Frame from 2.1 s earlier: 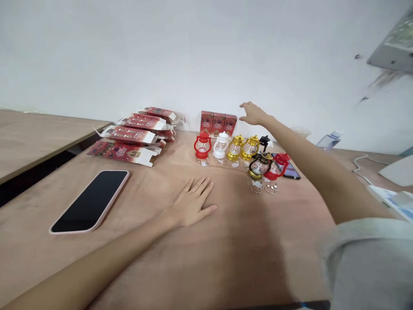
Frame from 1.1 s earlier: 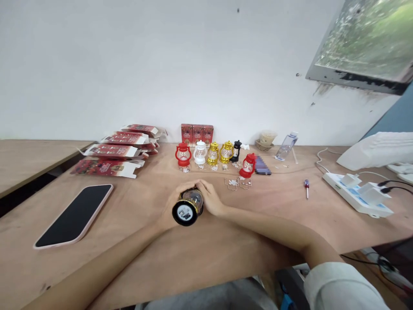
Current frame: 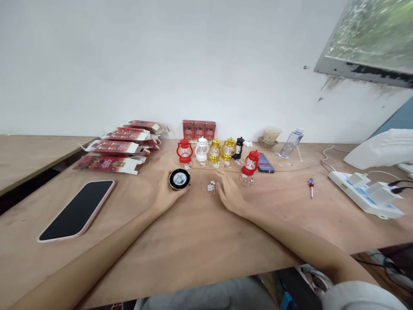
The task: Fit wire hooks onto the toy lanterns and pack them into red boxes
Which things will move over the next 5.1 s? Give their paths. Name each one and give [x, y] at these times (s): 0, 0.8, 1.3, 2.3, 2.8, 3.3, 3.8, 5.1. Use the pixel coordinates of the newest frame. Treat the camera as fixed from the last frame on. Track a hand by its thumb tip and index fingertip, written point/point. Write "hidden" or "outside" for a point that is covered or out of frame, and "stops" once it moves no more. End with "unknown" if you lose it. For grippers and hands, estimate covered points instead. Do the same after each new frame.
black and gold toy lantern: [179, 179] [185, 183] [189, 186] [191, 188] [193, 189] [190, 193] stops
silver button battery: hidden hidden [214, 189] [197, 185] [194, 192] [190, 195] [190, 195] hidden
left hand: [189, 184]/[180, 173] [190, 190]/[185, 176] [190, 192]/[188, 178] [190, 192]/[186, 181] [191, 192]/[186, 182] [190, 192]/[189, 182] [189, 192]/[188, 183] [186, 193]/[187, 182]
right hand: [219, 185]/[214, 173] [227, 188]/[219, 189] [215, 190]/[212, 192] [202, 189]/[201, 193] [198, 192]/[201, 198] [195, 198]/[193, 202] [196, 200]/[192, 203] [214, 185]/[208, 183]

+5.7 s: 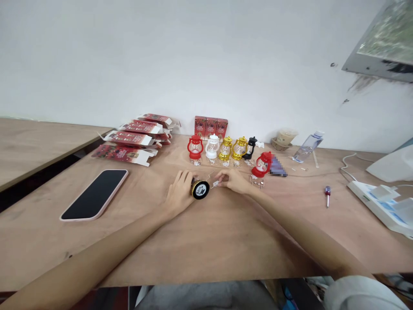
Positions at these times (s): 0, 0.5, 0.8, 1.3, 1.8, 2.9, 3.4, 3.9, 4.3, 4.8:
silver button battery: [215, 180] [200, 182] [196, 185] hidden hidden hidden hidden hidden hidden hidden
silver button battery: [231, 187] [231, 187] [231, 187] [230, 186] [224, 184] [197, 179] [196, 184] [209, 212] [212, 213] [200, 184]
right hand: [219, 185]/[215, 181] [204, 182]/[203, 182] [200, 187]/[195, 190] [235, 186]/[229, 183] [226, 185]/[224, 186] [202, 181]/[195, 181] [203, 184]/[193, 187] [209, 191]/[202, 192] [216, 217]/[211, 214] [203, 186]/[204, 189]

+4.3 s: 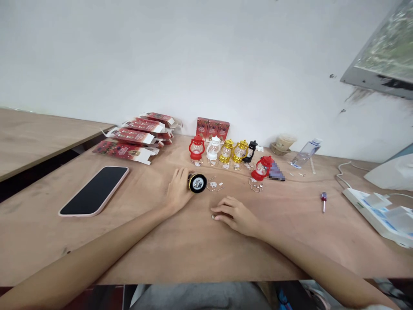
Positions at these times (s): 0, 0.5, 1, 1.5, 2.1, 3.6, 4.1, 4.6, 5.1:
white battery cover: [213, 184] [213, 184] [213, 184] [213, 184] [214, 180] [198, 183] stops
silver button battery: [212, 214] [203, 184] [198, 184] hidden hidden hidden hidden hidden hidden
right hand: [217, 217]/[212, 214] [205, 186]/[206, 190] [200, 185]/[199, 188] [205, 174]/[209, 167] [213, 180]/[213, 182] [201, 181]/[196, 185] stops

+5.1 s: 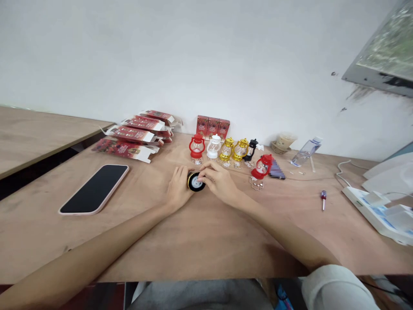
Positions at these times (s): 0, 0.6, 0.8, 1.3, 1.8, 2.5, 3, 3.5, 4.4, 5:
black and gold toy lantern: [196, 181] [195, 181] [195, 182] [196, 185] [198, 186] [198, 186] [198, 182] [229, 171] [233, 174] [234, 173]
white battery cover: [197, 182] [196, 182] [196, 182] [197, 187] [200, 189] [200, 190] [201, 187] [231, 166] [234, 171] [234, 170]
left hand: [196, 180]/[194, 174] [196, 181]/[195, 174] [197, 180]/[195, 174] [198, 181]/[199, 175] [201, 185]/[201, 176] [199, 184]/[201, 177] [199, 183]/[198, 167] [219, 186]/[218, 164] [218, 181]/[217, 183] [214, 180]/[215, 183]
right hand: [199, 178]/[198, 181] [199, 179]/[198, 182] [197, 180]/[200, 177] [196, 183]/[201, 178] [202, 194]/[201, 178] [202, 194]/[200, 180] [201, 197]/[207, 176] [221, 179]/[228, 169] [226, 181]/[231, 170] [226, 181]/[231, 169]

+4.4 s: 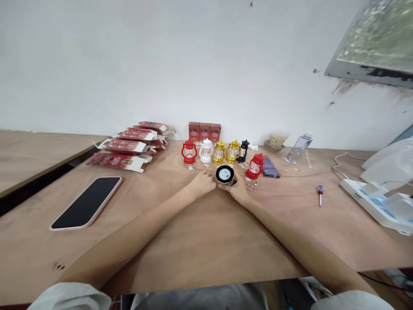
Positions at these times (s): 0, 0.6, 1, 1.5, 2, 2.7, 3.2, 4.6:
black and gold toy lantern: [225, 177] [225, 176] [225, 176] [225, 175] [225, 176] [215, 188] [216, 189] [219, 191]
white battery cover: [225, 174] [224, 173] [224, 172] [224, 172] [224, 173] [215, 187] [216, 188] [218, 188]
left hand: [212, 185]/[211, 188] [207, 185]/[209, 187] [208, 184]/[208, 187] [209, 184]/[210, 185] [208, 165]/[212, 168] [212, 182]/[216, 180] [214, 181]/[218, 181] [219, 183]/[221, 184]
right hand: [218, 184]/[223, 173] [218, 184]/[223, 172] [218, 184]/[223, 173] [218, 184]/[224, 173] [216, 187]/[220, 174] [207, 201]/[211, 186] stops

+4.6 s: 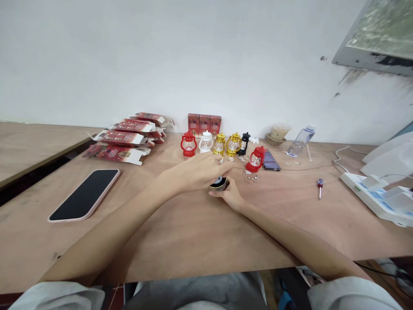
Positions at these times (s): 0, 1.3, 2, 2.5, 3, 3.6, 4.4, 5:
black and gold toy lantern: [219, 183] [233, 170] [230, 167] [228, 166] [216, 177] stops
thin wire hook: [207, 184] [207, 184] [208, 186] [213, 188] [201, 156] [195, 161] [203, 157] [204, 158]
left hand: [219, 175]/[220, 176] [220, 179]/[222, 179] [201, 187]/[203, 189] [209, 189]/[210, 186] [203, 161]/[207, 162] [214, 153]/[209, 157] [212, 151]/[208, 156] [211, 151]/[207, 156]
right hand: [208, 193]/[213, 181] [244, 167]/[240, 157] [223, 169]/[230, 161] [224, 169]/[230, 160] [217, 180]/[216, 167] [218, 181]/[216, 169] stops

